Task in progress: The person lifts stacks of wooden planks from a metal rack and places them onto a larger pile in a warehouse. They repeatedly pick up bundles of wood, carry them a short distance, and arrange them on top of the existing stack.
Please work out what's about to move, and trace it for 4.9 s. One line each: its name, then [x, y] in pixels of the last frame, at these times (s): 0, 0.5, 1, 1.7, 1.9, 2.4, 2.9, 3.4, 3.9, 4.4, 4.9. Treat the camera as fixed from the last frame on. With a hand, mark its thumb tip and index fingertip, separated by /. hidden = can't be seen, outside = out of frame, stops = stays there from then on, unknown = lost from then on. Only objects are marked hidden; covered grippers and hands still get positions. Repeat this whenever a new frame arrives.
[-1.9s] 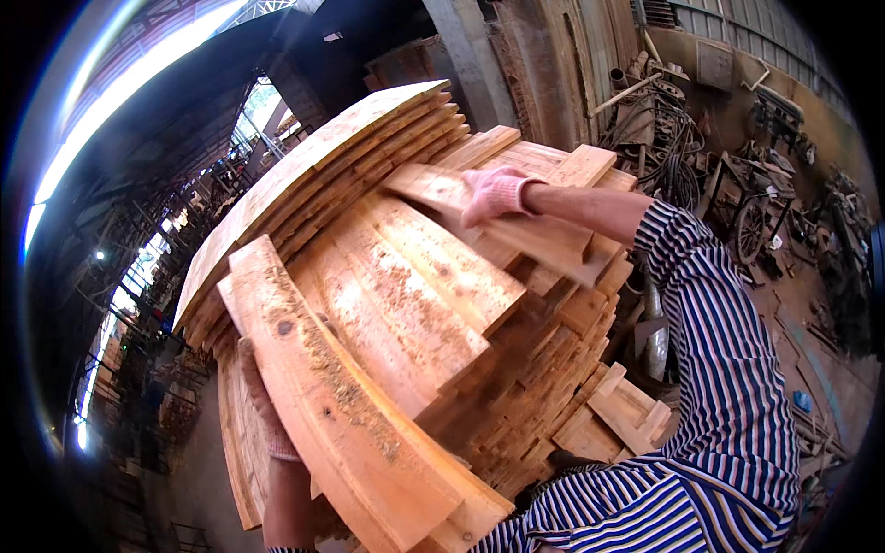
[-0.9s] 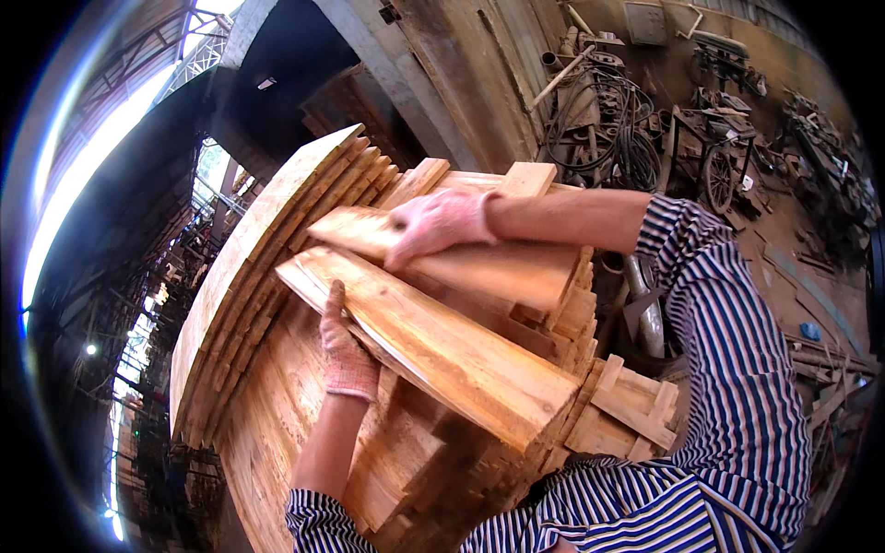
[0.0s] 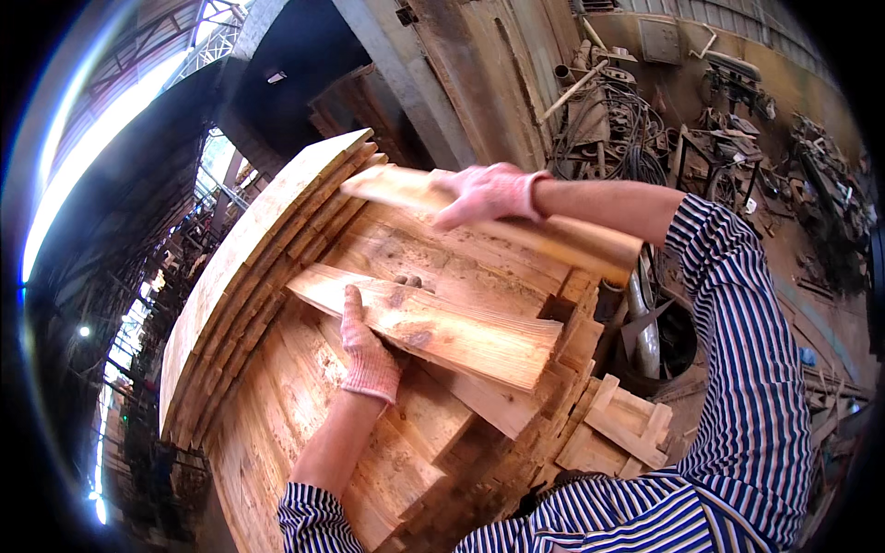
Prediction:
wooden plank: [498, 218] [480, 228] [412, 266] hidden hidden hidden hidden hidden hidden hidden hidden
knotty wooden plank: [429, 329] [409, 313] [227, 394] [229, 446] [225, 447] hidden hidden hidden hidden hidden [237, 422]
left hand: [346, 279]/[393, 272] [334, 284]/[370, 271] [376, 478]/[344, 433] [380, 502]/[346, 482] outside outside outside outside outside outside outside
right hand: [438, 232]/[439, 186] [388, 224]/[406, 204] [263, 386]/[237, 365] [247, 377]/[230, 373] [243, 384]/[226, 374] outside outside outside outside outside outside

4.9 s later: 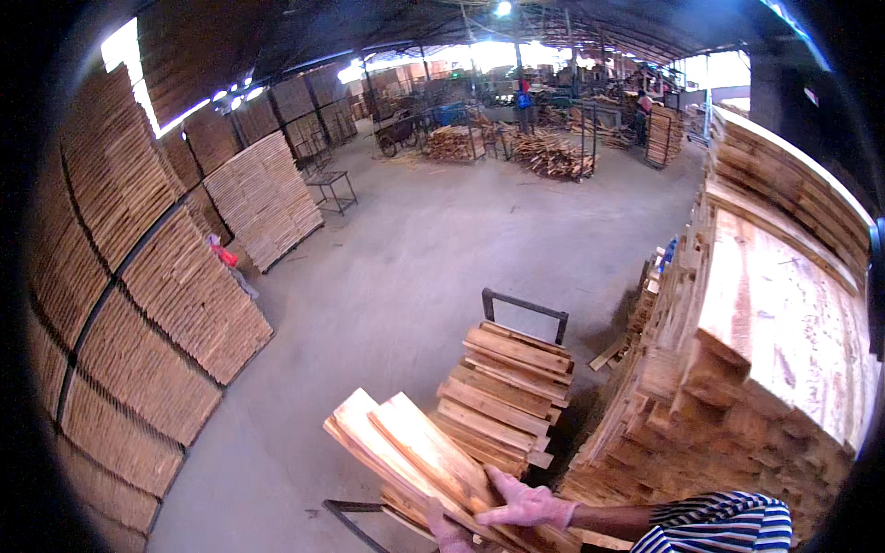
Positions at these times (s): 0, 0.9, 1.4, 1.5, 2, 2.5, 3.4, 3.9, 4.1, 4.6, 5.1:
long wooden planks: [401, 463] [589, 353] [806, 330] [832, 344] [829, 351] [842, 354] [846, 364] stops
short wooden plank: [442, 456] [725, 487] hidden hidden hidden hidden [855, 332] [866, 321] hidden [864, 309] [869, 314]
left hand: [428, 502]/[440, 481] [565, 467]/[505, 363] [761, 412]/[771, 269] [788, 414]/[805, 278] [801, 392]/[804, 298] [818, 389]/[821, 296] [843, 283]/[829, 225] [837, 282]/[824, 247] [840, 295]/[828, 249] [828, 287]/[810, 236] [809, 273]/[795, 226]

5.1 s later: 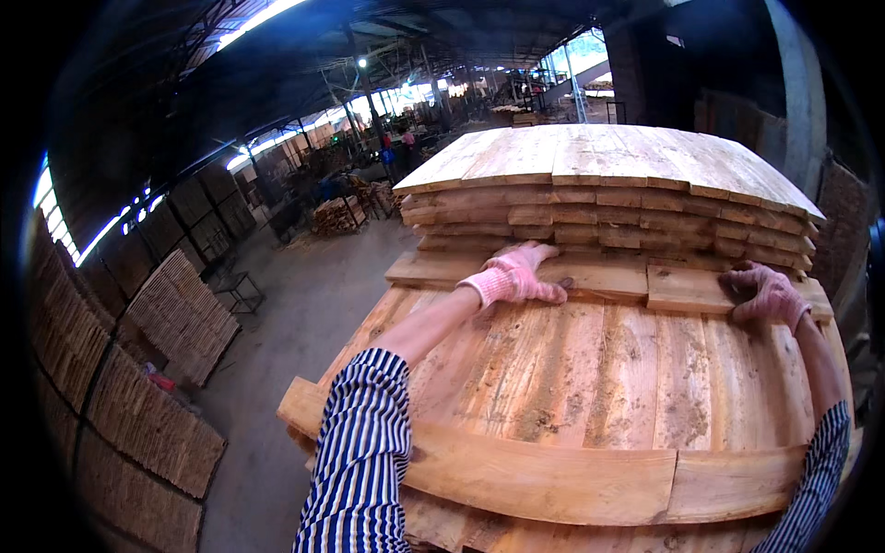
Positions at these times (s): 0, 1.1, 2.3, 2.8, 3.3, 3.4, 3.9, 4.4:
left hand: [565, 303]/[552, 247] [277, 480]/[280, 427] [136, 533]/[112, 481] [243, 549]/[240, 544] outside outside [325, 540]/[337, 546] [344, 478]/[350, 485]
right hand: [738, 323]/[732, 275] [650, 373]/[661, 295] [317, 503]/[302, 480] [331, 484]/[305, 467] [325, 484]/[301, 468] [319, 492]/[296, 474] [329, 527]/[314, 510] [347, 505]/[350, 488]

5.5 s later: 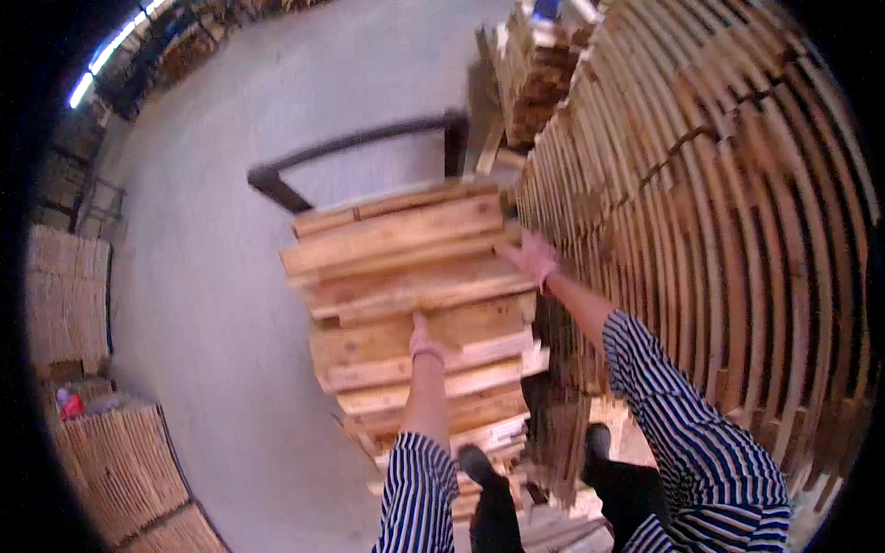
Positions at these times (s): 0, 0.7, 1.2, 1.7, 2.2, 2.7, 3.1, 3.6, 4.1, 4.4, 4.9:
wooden plank: [415, 339] [440, 327] [393, 366] [466, 425] [423, 398] hidden hidden hidden hidden hidden hidden
wooden plank: [422, 283] [445, 277] [437, 347] [508, 409] [590, 404] hidden hidden hidden hidden hidden hidden
left hand: [423, 308]/[447, 307] [434, 328]/[442, 328] [413, 378]/[424, 371] [492, 446]/[486, 433] [528, 506]/[505, 471] unknown
right hand: [511, 256]/[531, 229] [522, 274]/[539, 248] [469, 404]/[491, 362] [513, 467]/[521, 450] [549, 531]/[569, 433] unknown

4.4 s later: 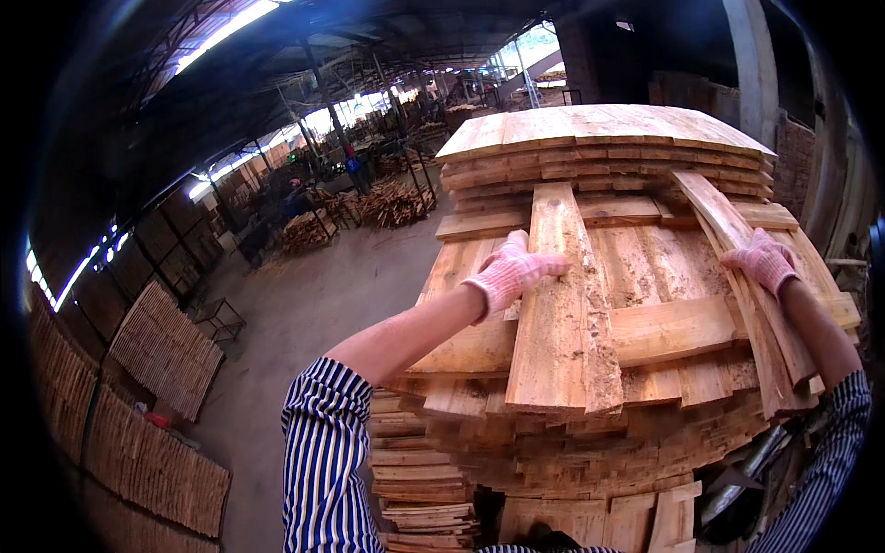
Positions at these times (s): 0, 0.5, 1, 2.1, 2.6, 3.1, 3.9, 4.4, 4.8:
wooden plank: [550, 297] [547, 304] [483, 307] [443, 299] [429, 306] [426, 308] [443, 291] [433, 293] [434, 299]
wooden plank: [599, 318] [599, 318] [599, 318] [496, 296] [476, 300] [484, 296] stops
wooden plank: [747, 270] [752, 269] [766, 270] [748, 278] [748, 278] [753, 291] [602, 311] [593, 297] [593, 297]
wooden plank: [747, 311] [752, 305] [752, 305] [752, 305] [752, 305] [752, 305] [752, 305] [766, 308] [667, 306]
left hand: [568, 266]/[539, 249] [592, 279]/[529, 232] [529, 284]/[474, 241] [473, 274]/[447, 258] [462, 263]/[435, 252] [465, 277]/[457, 292] [463, 272]/[458, 288] [455, 275]/[453, 291] [457, 276]/[434, 275]
right hand: [727, 264]/[760, 239] [728, 259]/[757, 235] [729, 264]/[749, 230] [528, 276]/[552, 258] [520, 275]/[545, 254] [716, 271]/[735, 227] [581, 247]/[588, 246] [695, 261]/[717, 233] [605, 238]/[611, 232]

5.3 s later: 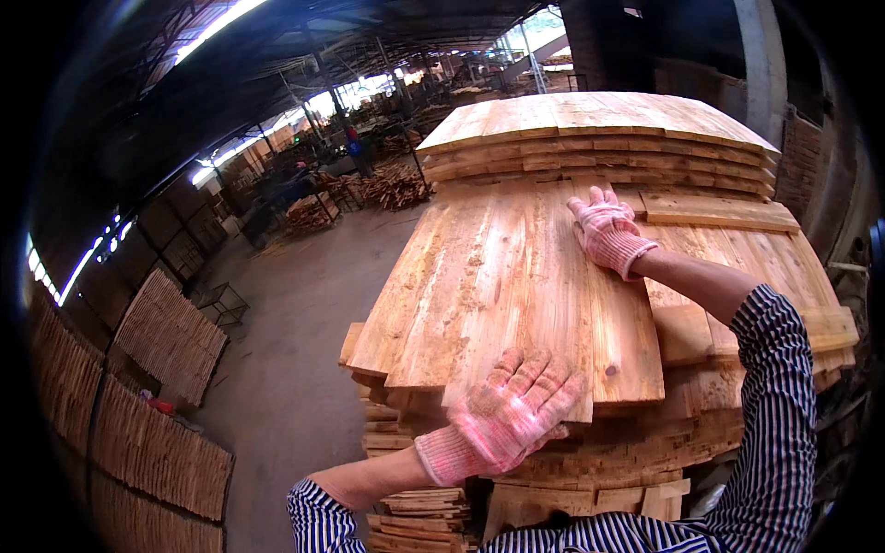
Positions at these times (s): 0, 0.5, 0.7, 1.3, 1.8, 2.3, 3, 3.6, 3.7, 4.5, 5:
wooden plank: [615, 297] [619, 284] [621, 277] [615, 275] [607, 282] [589, 289] [589, 289] hidden hidden hidden hidden
left hand: [561, 433]/[576, 377] [613, 450]/[604, 380] [629, 406]/[607, 343] [635, 403]/[645, 362] [514, 401]/[498, 355] [541, 387]/[511, 329] [438, 543]/[436, 537] outside outside outside [449, 518]/[453, 523]
right hand: [579, 228]/[579, 206] [574, 227]/[564, 206] [568, 230]/[560, 211] [564, 233]/[556, 211] [572, 228]/[565, 201] [582, 219]/[573, 177] [487, 422]/[470, 359] [488, 400]/[484, 337] [483, 407]/[477, 338] [463, 529]/[470, 533] [463, 487]/[469, 491]

